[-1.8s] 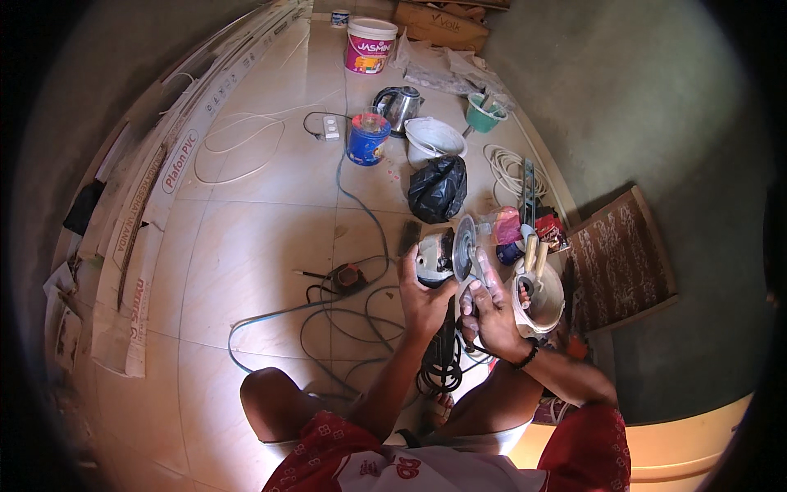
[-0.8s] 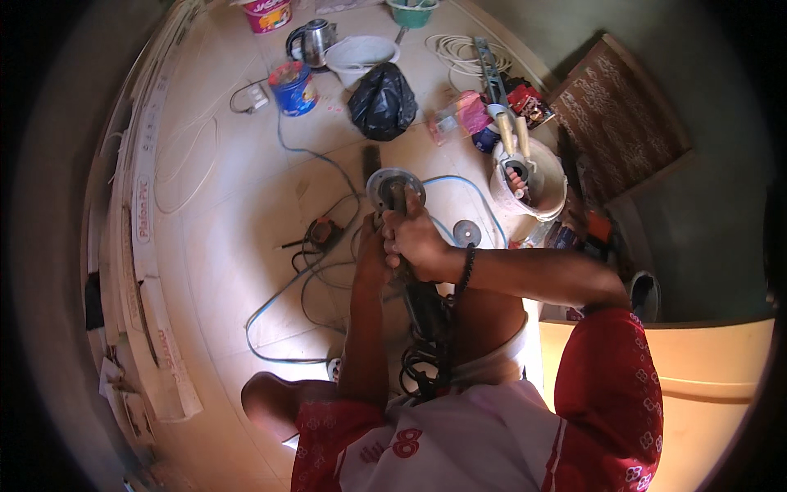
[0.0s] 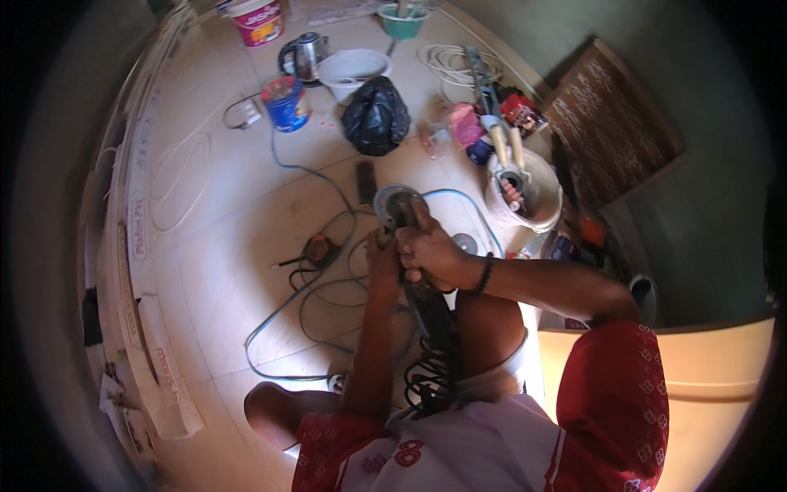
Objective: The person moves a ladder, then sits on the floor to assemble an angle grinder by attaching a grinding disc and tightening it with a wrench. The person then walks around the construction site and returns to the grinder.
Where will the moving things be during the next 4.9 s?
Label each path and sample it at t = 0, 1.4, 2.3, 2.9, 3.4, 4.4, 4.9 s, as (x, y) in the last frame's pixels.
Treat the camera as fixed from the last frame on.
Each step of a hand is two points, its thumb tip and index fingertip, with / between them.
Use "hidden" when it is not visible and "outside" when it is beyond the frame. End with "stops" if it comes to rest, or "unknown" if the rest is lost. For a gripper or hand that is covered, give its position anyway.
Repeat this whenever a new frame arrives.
perforated metal grinding wheel: (400, 205) (396, 220) (416, 237) (428, 236) stops
flat metal wrench: (406, 218) (422, 186) (437, 274) stops
grinder lock nut: hidden (397, 218) (420, 235) (435, 237) (436, 236) (440, 236) (467, 238)
left hand: (399, 238)/(390, 227) (394, 258)/(398, 249) (421, 263)/(408, 251) (432, 263)/(419, 250) (433, 263)/(423, 249) (436, 263)/(427, 248) (429, 263)/(421, 246)
right hand: (398, 236)/(407, 208) (436, 190)/(404, 183) (432, 232)/(436, 220) (437, 244)/(434, 227) (444, 245)/(435, 226) (445, 247)/(435, 232) (463, 218)/(457, 227)

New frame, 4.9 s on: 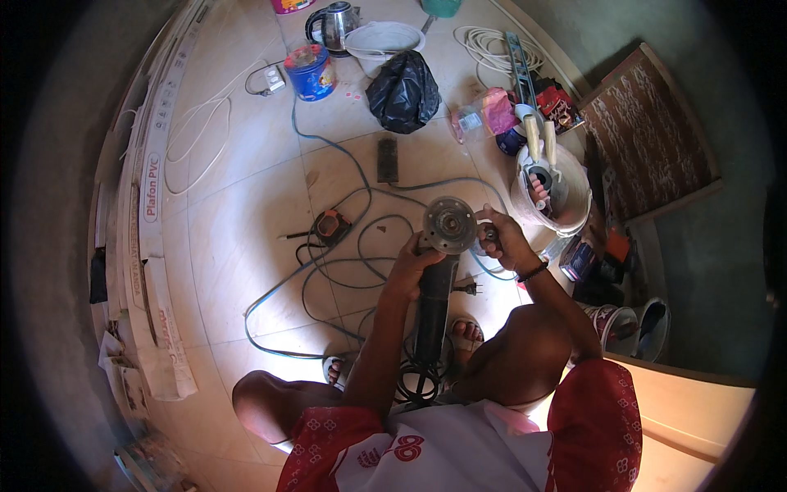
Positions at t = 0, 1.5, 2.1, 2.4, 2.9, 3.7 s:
angle grinder: (435, 289) (420, 289) (413, 268) (416, 267) (417, 267) (409, 267)
small worn grey disc: hidden (483, 239) (489, 221) (552, 186) hidden hidden
left hand: (444, 254)/(438, 233) (419, 249)/(422, 242) (413, 227)/(414, 227) (416, 221)/(413, 223) (424, 221)/(406, 220) (412, 225)/(396, 222)
right hand: (487, 210)/(480, 219) (487, 253)/(489, 228) (502, 230)/(502, 228) (560, 198)/(559, 203) (559, 203)/(550, 206) (462, 224)/(461, 222)

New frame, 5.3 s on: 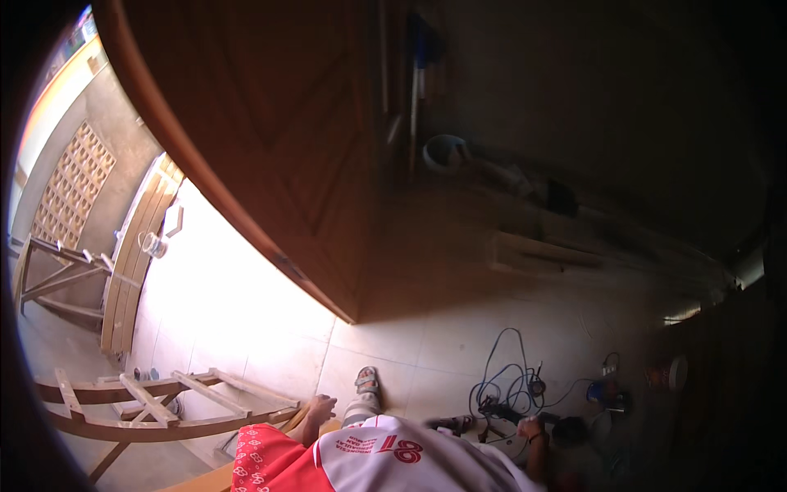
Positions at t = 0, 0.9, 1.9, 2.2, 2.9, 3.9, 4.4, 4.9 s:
left hand: (323, 399)/(322, 400) (253, 398)/(254, 403) (189, 249)/(190, 254) (182, 199)/(183, 205) (184, 144)/(185, 150) (192, 99)/(191, 103) (194, 83)/(194, 86) (203, 69)/(202, 72)
right hand: (507, 429)/(509, 427) (354, 293)/(358, 296) (248, 137)/(249, 139) (256, 152)/(257, 154) (242, 83)/(242, 86) (232, 71)/(231, 73) (231, 67)/(232, 68) (238, 56)/(238, 56)

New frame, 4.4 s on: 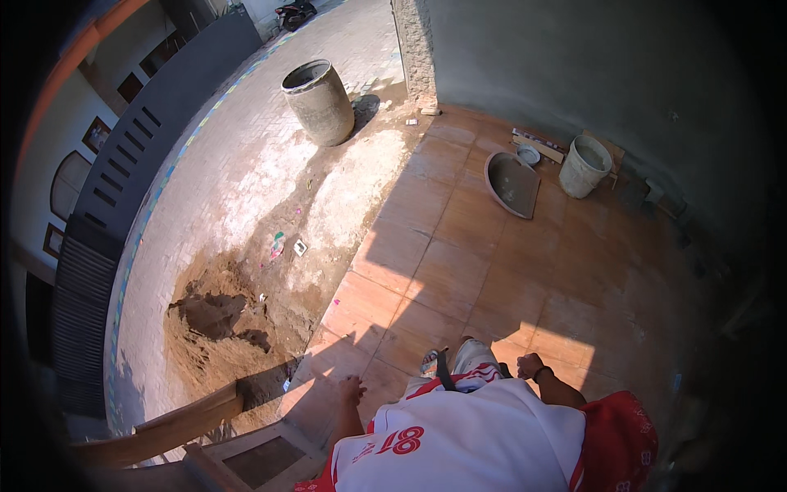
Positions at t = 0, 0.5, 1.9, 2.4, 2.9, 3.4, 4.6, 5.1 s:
left hand: (356, 376)/(356, 376) (350, 250)/(348, 256) (338, 82)/(336, 86) (338, 49)/(336, 53) (347, 35)/(346, 38) (387, 18)/(388, 19) outside (544, 3)/(546, 6)
right hand: (515, 365)/(516, 366) (487, 222)/(486, 222) (403, 63)/(402, 65) (396, 76)/(397, 76) (387, 37)/(387, 39) (411, 77)/(408, 76) (486, 48)/(485, 48) (552, 54)/(552, 53)

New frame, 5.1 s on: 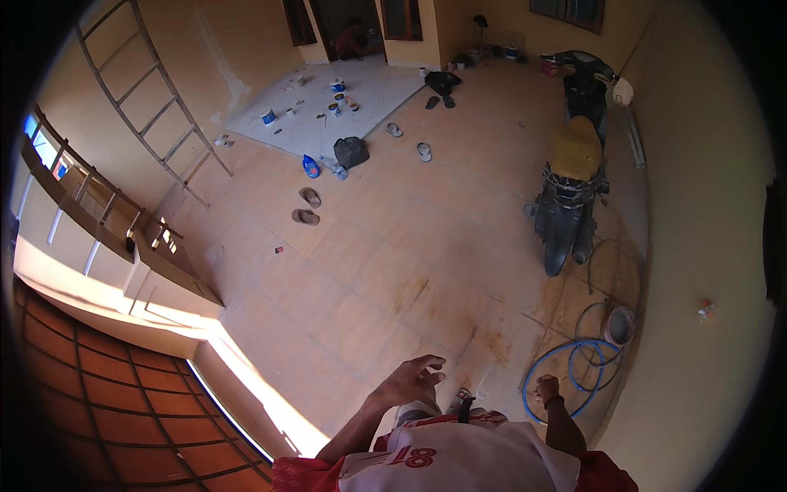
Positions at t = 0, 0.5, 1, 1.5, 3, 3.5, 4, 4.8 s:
left hand: (439, 377)/(440, 365) (419, 198)/(417, 198) (452, 106)/(451, 110) (458, 77)/(458, 79) (494, 24)/(493, 26) (497, 24)/(495, 26) (490, 25)/(488, 27) (501, 46)/(499, 46)
right hand: (535, 381)/(535, 382) (515, 291)/(513, 287) (518, 215)/(517, 214) (517, 135)/(515, 134) (533, 84)/(533, 84) (538, 47)/(537, 47) (529, 43)/(527, 44) (507, 51)/(505, 50)

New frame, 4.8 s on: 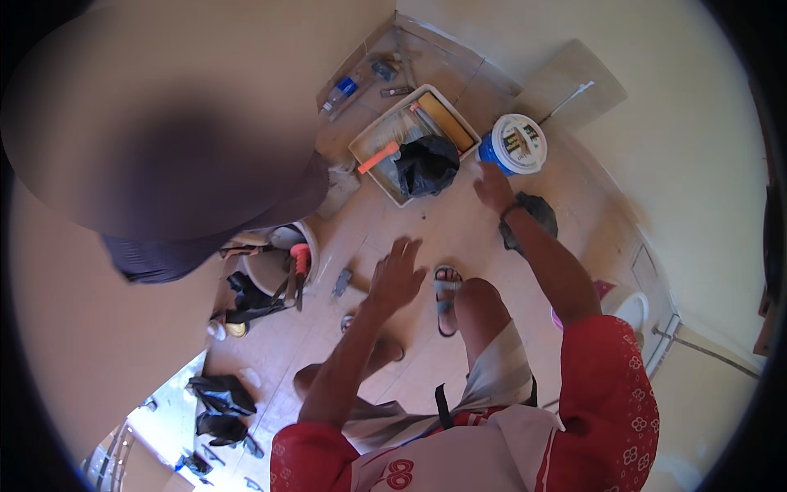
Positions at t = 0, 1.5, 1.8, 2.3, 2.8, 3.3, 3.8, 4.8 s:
black cutting disc with orange label: hidden (459, 162) (472, 212) hidden outside outside outside outside
left hand: (425, 270)/(419, 242) (427, 228)/(425, 211) (438, 259)/(436, 245) unknown
right hand: (479, 181)/(476, 169) (475, 169)/(473, 164) (501, 206)/(493, 214) unknown

